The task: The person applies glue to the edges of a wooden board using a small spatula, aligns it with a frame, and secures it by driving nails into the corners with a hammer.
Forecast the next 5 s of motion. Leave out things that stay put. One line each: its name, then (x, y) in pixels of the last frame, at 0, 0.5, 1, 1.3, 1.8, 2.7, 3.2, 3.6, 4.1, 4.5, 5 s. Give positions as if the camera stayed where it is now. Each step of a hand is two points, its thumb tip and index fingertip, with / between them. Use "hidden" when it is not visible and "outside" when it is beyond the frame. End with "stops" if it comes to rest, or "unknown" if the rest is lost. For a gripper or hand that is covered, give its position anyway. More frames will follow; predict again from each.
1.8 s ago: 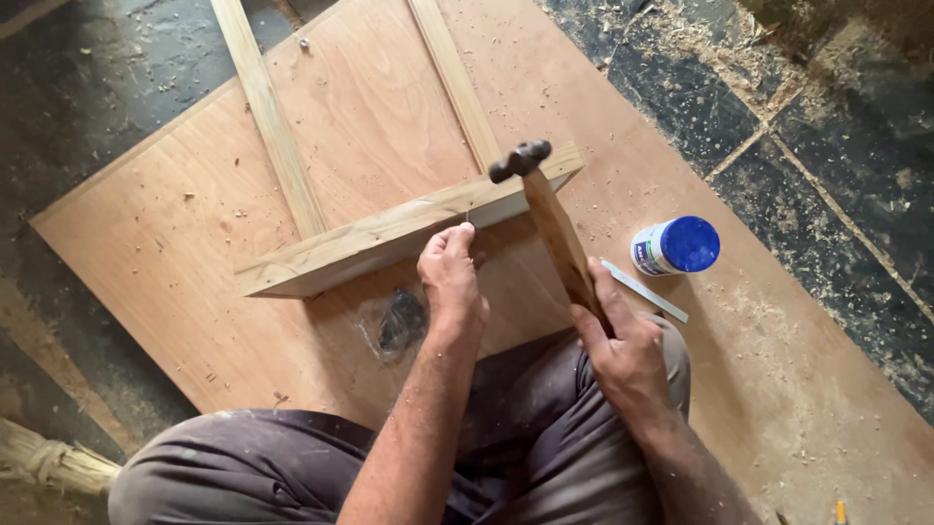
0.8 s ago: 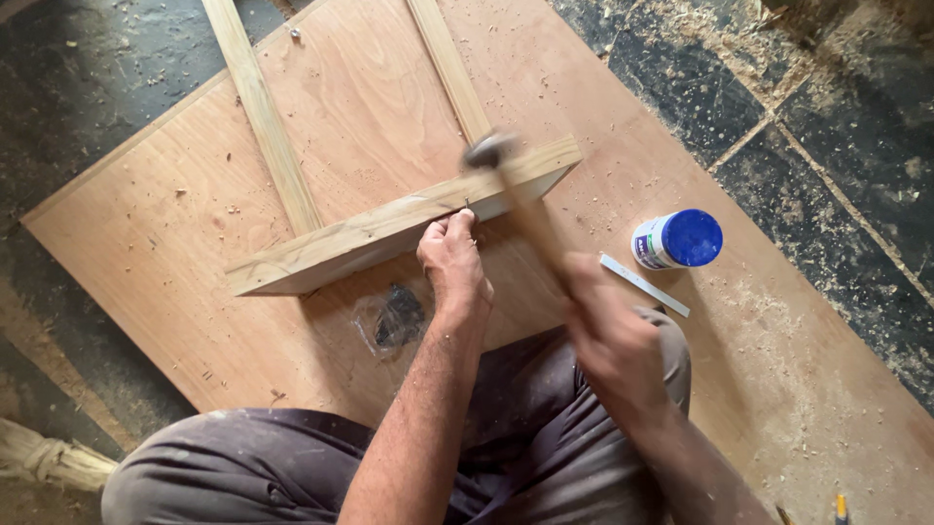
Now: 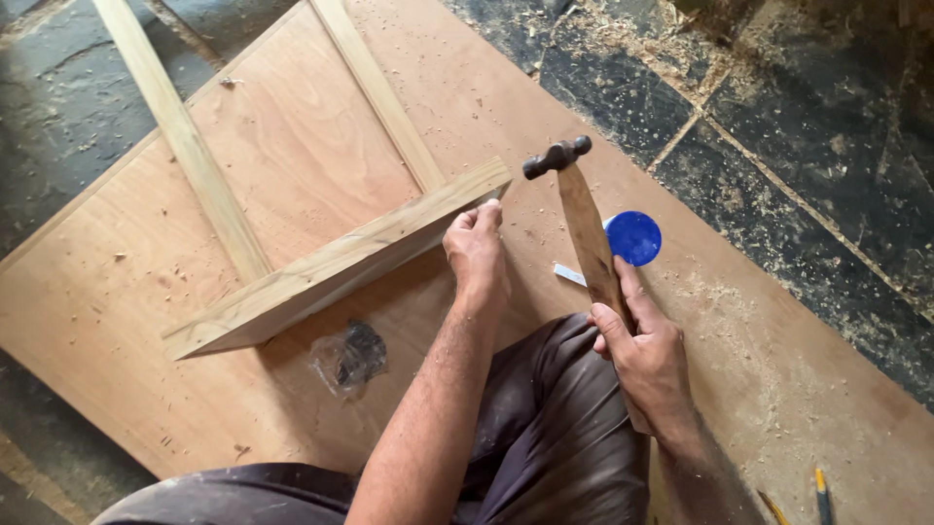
ball-peen hammer with wooden handle: (590, 245) (572, 226) (562, 224) (580, 235) (564, 226) (571, 233) (515, 251) (492, 260) (486, 267) (484, 265) (521, 281)
small metal nail: (496, 197) (497, 187) (494, 190) (495, 191) (494, 187) (469, 223) (418, 232) stops
left hand: (492, 201)/(496, 212) (494, 192)/(497, 208) (492, 197)/(498, 210) (492, 195)/(494, 205) (490, 193)/(492, 206) (464, 227)/(468, 232) (416, 238)/(419, 245) stops
right hand: (596, 307)/(616, 257) (593, 282)/(604, 231) (580, 281)/(590, 236) (592, 292)/(611, 242) (585, 288)/(596, 239) (584, 295)/(602, 244) (542, 311)/(549, 258) (527, 316)/(524, 262) (524, 320)/(518, 264) (531, 322)/(523, 270) (536, 343)/(548, 287)

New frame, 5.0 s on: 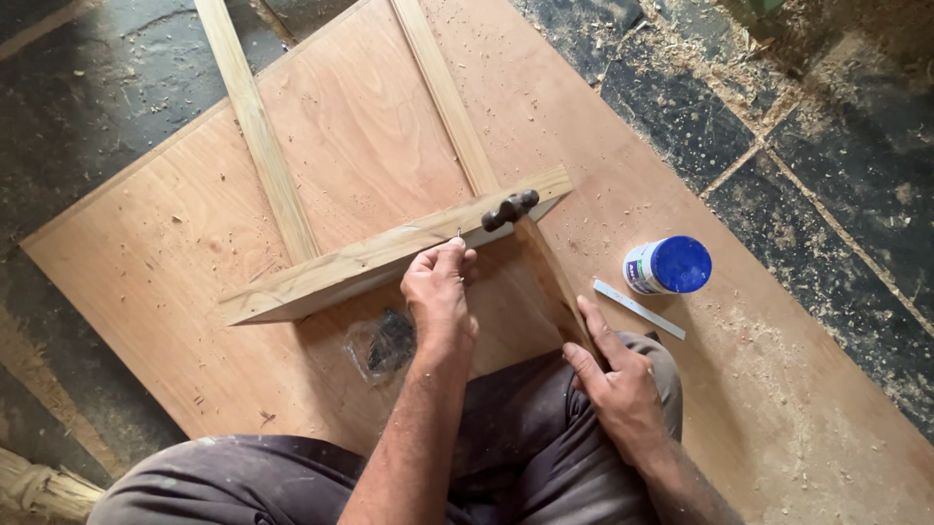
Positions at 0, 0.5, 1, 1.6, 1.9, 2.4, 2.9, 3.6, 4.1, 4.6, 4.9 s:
ball-peen hammer with wooden handle: (555, 287) (562, 323) (600, 326) (606, 334) (612, 334) (603, 332) (602, 321) (611, 345) (604, 330) (575, 315) (563, 315)
small metal nail: hidden hidden hidden hidden hidden hidden hidden (433, 307) (455, 210) (477, 233) (479, 232)
left hand: (456, 238)/(457, 244) (443, 249)/(435, 228) (429, 332)/(432, 326) (453, 343)/(453, 339) (373, 338)/(379, 340) (379, 335)/(380, 332) (374, 342)/(375, 327) (418, 323)/(421, 306) (444, 206)/(444, 206) (466, 221)/(470, 220) (471, 222)/(475, 220)
right hand: (565, 351)/(582, 296) (568, 374)/(578, 324) (603, 365)/(610, 316) (608, 366)/(612, 315) (613, 364)/(619, 311) (606, 362)/(610, 308) (607, 359)/(614, 312) (614, 371)/(621, 320) (609, 393)/(625, 324) (584, 391)/(606, 335) (578, 396)/(597, 337)

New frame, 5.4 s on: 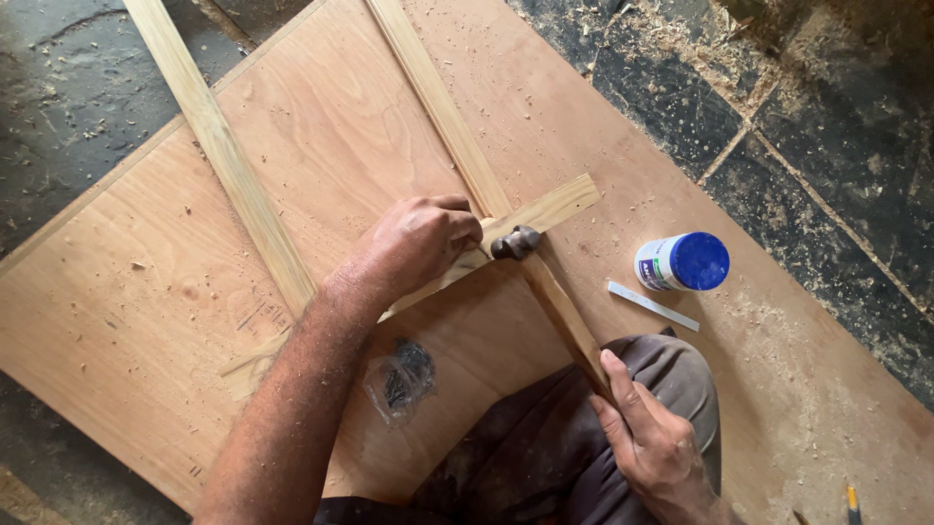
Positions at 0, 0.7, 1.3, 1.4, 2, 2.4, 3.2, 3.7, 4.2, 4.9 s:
ball-peen hammer with wooden handle: (572, 328) (585, 331) (570, 336) (567, 336) (556, 331) (553, 333) (538, 389) (534, 470) stops
clear plastic bag of nails: (401, 378) (401, 378) (401, 378) (401, 378) (401, 378) (401, 378) (401, 378) (401, 378) (388, 376) (382, 359)
left hand: (470, 242)/(472, 240) (463, 234)/(465, 237) (453, 232)/(458, 242) (454, 232)/(457, 242) (457, 240)/(456, 242) (457, 241)/(456, 242) (427, 206)/(431, 209) (436, 427)/(440, 424) (370, 360)/(368, 353) (364, 349)/(363, 336)
right hand: (595, 408)/(608, 351) (600, 409)/(617, 351) (588, 409)/(601, 348) (587, 408)/(601, 347) (582, 410)/(596, 354) (585, 407)/(593, 351) (557, 471)/(560, 404) (521, 449)/(510, 406) (421, 394)/(421, 384) (375, 385)/(375, 345)

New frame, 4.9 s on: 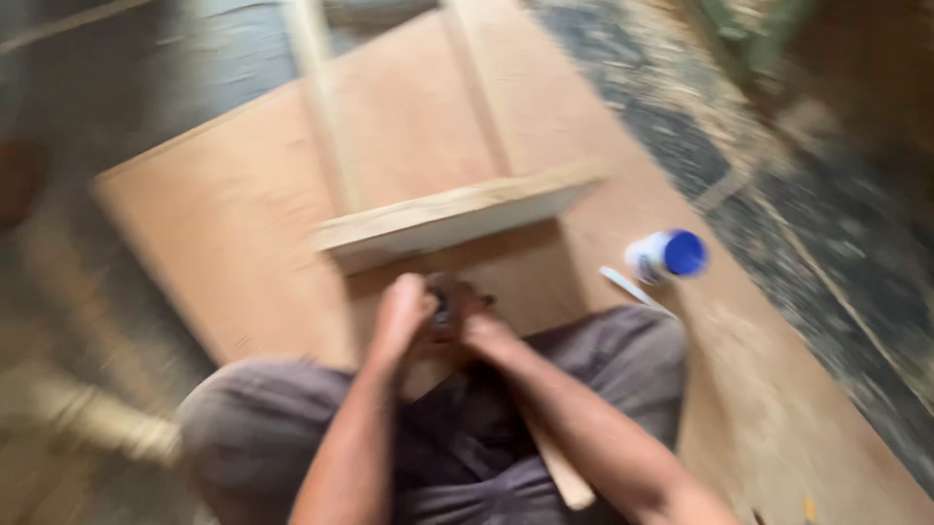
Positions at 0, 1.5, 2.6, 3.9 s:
clear plastic bag of nails: (442, 306) (748, 381) stops
left hand: (428, 299)/(429, 291) (611, 195)/(595, 162) (384, 242)/(355, 186) (303, 186)/(301, 212)
right hand: (432, 324)/(440, 294) (674, 313)/(680, 297) (639, 315)/(647, 294) (603, 203)/(612, 190)

